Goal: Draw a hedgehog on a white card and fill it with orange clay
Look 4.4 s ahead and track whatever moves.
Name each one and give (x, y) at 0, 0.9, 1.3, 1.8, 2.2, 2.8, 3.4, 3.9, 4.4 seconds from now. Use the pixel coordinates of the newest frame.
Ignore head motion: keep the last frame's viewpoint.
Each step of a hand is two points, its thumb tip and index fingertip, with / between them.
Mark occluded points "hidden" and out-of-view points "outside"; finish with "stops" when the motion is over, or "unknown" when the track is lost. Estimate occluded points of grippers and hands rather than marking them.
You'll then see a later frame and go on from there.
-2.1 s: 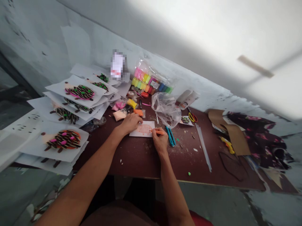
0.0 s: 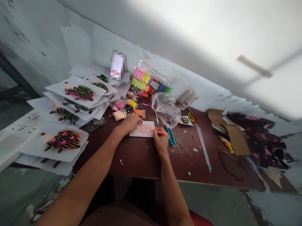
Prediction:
packet of orange clay: (139, 112) (139, 112) (139, 112) (139, 112) (139, 112) (139, 112) (139, 112) (141, 113) (146, 112)
left hand: (138, 122)/(142, 123) (138, 122)/(141, 123) (138, 122)/(141, 123) (138, 121)/(142, 123) (137, 121)/(141, 122) (136, 120)/(141, 121) (130, 111)/(135, 111) (138, 116)/(141, 113) (145, 117)/(147, 105)
right hand: (155, 129)/(153, 132) (155, 130)/(154, 133) (158, 129)/(155, 133) (160, 130)/(157, 128) (160, 138)/(157, 130) (161, 133)/(158, 131) (146, 118)/(144, 120) (151, 119)/(149, 119) (152, 115)/(150, 118)

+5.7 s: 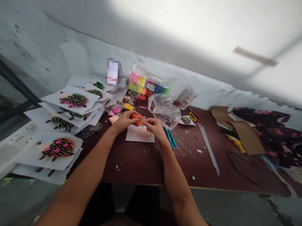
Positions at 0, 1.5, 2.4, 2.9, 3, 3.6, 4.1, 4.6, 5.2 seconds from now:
packet of orange clay: (138, 119) (138, 119) (138, 117) (138, 117) (136, 117) (133, 115) (133, 115) (130, 114) (130, 114)
small piece of orange clay: hidden hidden (143, 122) (145, 123) (144, 122) (150, 122) (145, 127) (143, 133) (142, 131)
left hand: (143, 120)/(141, 117) (142, 119)/(141, 115) (142, 119)/(140, 118) (141, 119)/(140, 116) (139, 117)/(139, 112) (132, 114)/(135, 110) (134, 115)/(137, 114) (135, 124)/(139, 125) (134, 125)/(140, 126)
right hand: (142, 122)/(142, 124) (141, 122)/(139, 118) (140, 123)/(140, 122) (141, 122)/(140, 123) (141, 122)/(141, 123) (153, 114)/(152, 118) (145, 123)/(146, 127) (145, 131)/(142, 132) (143, 131)/(142, 132)

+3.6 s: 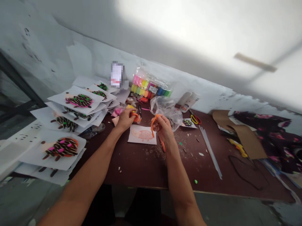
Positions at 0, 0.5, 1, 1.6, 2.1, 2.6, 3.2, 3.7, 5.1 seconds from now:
small piece of orange clay: (153, 124) (148, 128) (145, 134) stops
left hand: (135, 115)/(137, 111) (136, 116)/(140, 116) (137, 126)/(141, 127) stops
right hand: (156, 116)/(154, 119) (148, 124)/(148, 128) (147, 132)/(144, 134) (146, 133)/(144, 134) (144, 135)/(141, 134) (147, 136)/(141, 130) (145, 136)/(141, 133) (147, 133)/(140, 129) (150, 136)/(143, 131)

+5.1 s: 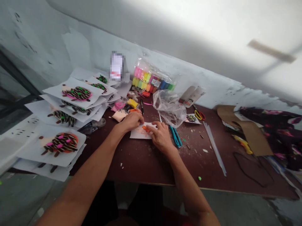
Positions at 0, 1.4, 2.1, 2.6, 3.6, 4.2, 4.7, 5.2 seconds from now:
left hand: (138, 122)/(143, 124) (141, 133)/(144, 125) stops

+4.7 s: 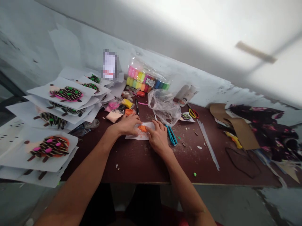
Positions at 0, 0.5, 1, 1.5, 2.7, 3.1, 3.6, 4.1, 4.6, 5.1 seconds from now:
right hand: (148, 132)/(144, 127) (151, 135)/(144, 128) (151, 133)/(146, 128) (148, 135)/(143, 128) (143, 135)/(140, 130) (143, 134)/(141, 131) (140, 136)/(138, 131) (139, 137)/(136, 132) (140, 134)/(139, 129) (139, 135)/(138, 130)

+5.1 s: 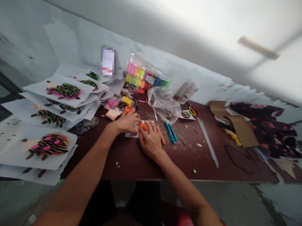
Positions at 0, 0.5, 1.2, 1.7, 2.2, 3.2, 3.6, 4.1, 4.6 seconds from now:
right hand: (139, 133)/(138, 128) (144, 131)/(144, 130) (141, 132)/(141, 127) (142, 128)/(140, 123) (144, 126)/(139, 122) (144, 128)/(139, 124) (149, 127)/(144, 123) (147, 127)/(143, 123) (146, 128)/(142, 124)

